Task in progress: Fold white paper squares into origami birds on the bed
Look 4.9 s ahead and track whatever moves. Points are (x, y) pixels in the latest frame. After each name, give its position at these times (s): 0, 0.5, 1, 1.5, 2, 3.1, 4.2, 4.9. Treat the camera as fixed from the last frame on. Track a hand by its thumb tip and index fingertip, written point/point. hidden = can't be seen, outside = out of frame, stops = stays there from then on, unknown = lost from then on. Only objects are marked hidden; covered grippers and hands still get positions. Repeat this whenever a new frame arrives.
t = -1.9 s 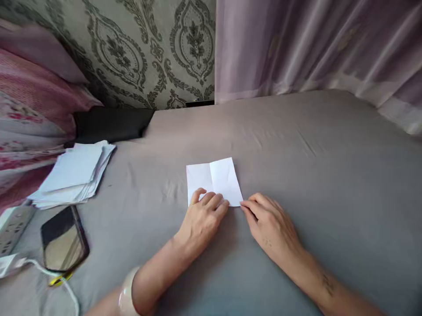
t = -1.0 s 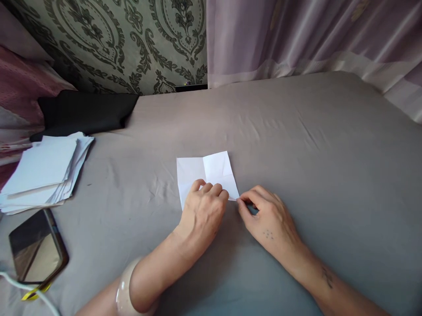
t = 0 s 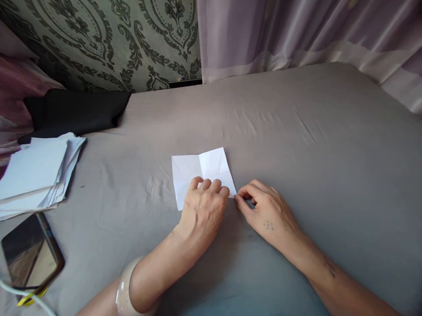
left hand: (213, 197)/(220, 204) (221, 196)/(219, 205) (205, 193)/(210, 198) (207, 188)/(204, 197) (205, 188)/(198, 191) (201, 183)/(198, 184) (196, 183)/(195, 184) (194, 182)/(195, 182)
right hand: (240, 196)/(241, 202) (243, 203)/(231, 207) (234, 215)/(228, 202) (225, 214)/(227, 199) (226, 214)/(227, 198) (217, 220)/(220, 194) (214, 227)/(221, 196) (212, 227)/(217, 195)

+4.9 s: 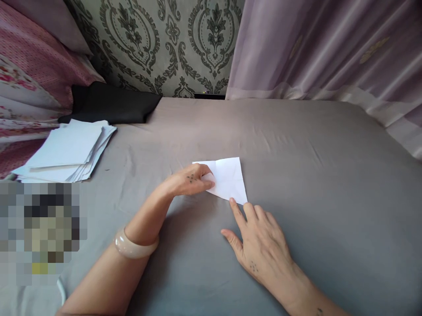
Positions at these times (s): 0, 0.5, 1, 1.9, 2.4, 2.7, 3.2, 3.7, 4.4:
creased white paper square: (224, 179) (223, 178) (223, 181) (214, 188) (211, 185) (207, 182) (206, 179) stops
right hand: (224, 228)/(232, 200) (219, 222)/(227, 195) (224, 221)/(226, 195) (215, 211)/(211, 211) (202, 209)/(209, 214) (202, 204)/(208, 211) (201, 202)/(212, 211) (201, 201)/(209, 208) (200, 202)/(207, 207)

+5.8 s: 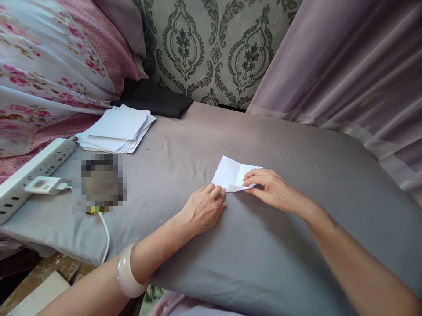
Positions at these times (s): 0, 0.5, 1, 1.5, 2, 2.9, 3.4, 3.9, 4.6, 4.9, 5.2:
creased white paper square: (234, 176) (232, 174) (231, 174) (226, 175) (226, 174) (231, 174) (232, 174) (231, 172) (229, 173) stops
left hand: (225, 205)/(226, 193) (227, 206)/(228, 191) (230, 209)/(229, 190) (233, 209)/(230, 191) (232, 209)/(232, 192) (225, 206)/(224, 194) (225, 188)/(220, 192) (222, 186)/(219, 192) (213, 187)/(213, 191) (210, 185)/(212, 189) (204, 178)/(203, 182)
right hand: (246, 190)/(242, 189) (245, 181)/(242, 186) (241, 176)/(242, 182) (228, 179)/(231, 186) (232, 180)/(229, 190) (248, 198)/(232, 187) (247, 203)/(232, 189) (246, 206)/(233, 191) (234, 208)/(226, 190) (227, 208)/(221, 190) (224, 206)/(219, 191)

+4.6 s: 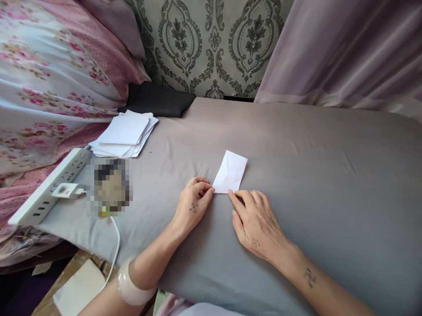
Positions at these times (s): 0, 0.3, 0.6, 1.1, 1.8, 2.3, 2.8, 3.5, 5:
left hand: (213, 189)/(214, 193) (210, 187)/(212, 191) (202, 180)/(203, 184) (200, 180)/(201, 184) (211, 187)/(218, 188) (213, 190)/(217, 183) (211, 192)/(219, 189) (211, 194)/(212, 194) (214, 185)/(213, 186)
right hand: (236, 212)/(227, 192) (228, 212)/(222, 192) (225, 210)/(220, 193) (220, 212)/(216, 192) (230, 205)/(226, 190) (230, 208)/(224, 191) (228, 208)/(223, 191) (227, 209)/(221, 192) (235, 210)/(229, 196)

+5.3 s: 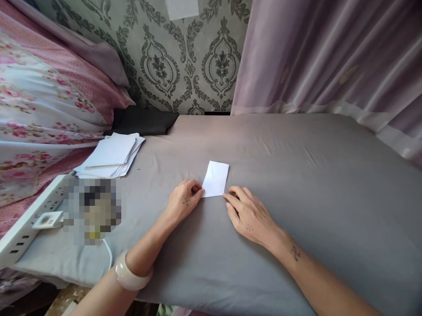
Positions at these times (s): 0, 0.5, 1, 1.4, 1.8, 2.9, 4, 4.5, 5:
creased white paper square: (216, 179) (223, 177) (226, 179) (222, 188) (218, 175) stops
left hand: (202, 190)/(201, 191) (230, 205)/(235, 195) (202, 201)/(220, 187) (221, 205)/(228, 199) (226, 198)/(236, 187) (233, 193)/(231, 199) (236, 201)/(239, 204) (236, 197)/(239, 201) (237, 197)/(237, 202)
right hand: (231, 205)/(223, 198) (245, 192)/(242, 180) (248, 190)/(242, 183) (249, 182)/(242, 175) (248, 202)/(233, 200) (248, 195)/(245, 199) (261, 203)/(248, 204) (262, 203)/(252, 207) (253, 199)/(246, 201)

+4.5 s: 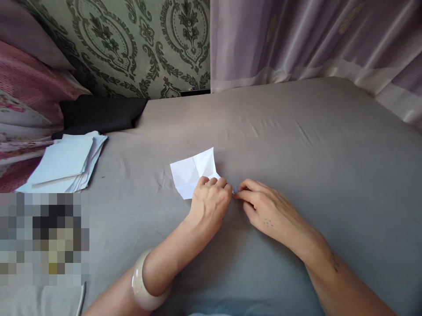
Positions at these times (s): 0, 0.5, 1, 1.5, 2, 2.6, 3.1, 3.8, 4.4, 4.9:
left hand: (219, 195)/(223, 200) (220, 196)/(222, 200) (220, 198)/(222, 201) (222, 194)/(222, 198) (222, 194)/(224, 198) (222, 193)/(223, 200) (221, 194)/(223, 200) (200, 194)/(202, 195) (199, 182)/(194, 185) (195, 172)/(182, 187)
right hand: (249, 199)/(238, 205) (239, 196)/(231, 198) (236, 194)/(235, 199) (233, 193)/(236, 198) (251, 199)/(238, 201) (253, 206)/(243, 212) (241, 200)/(231, 195) (221, 216)/(221, 197) (216, 211)/(219, 192) (207, 211)/(210, 188)

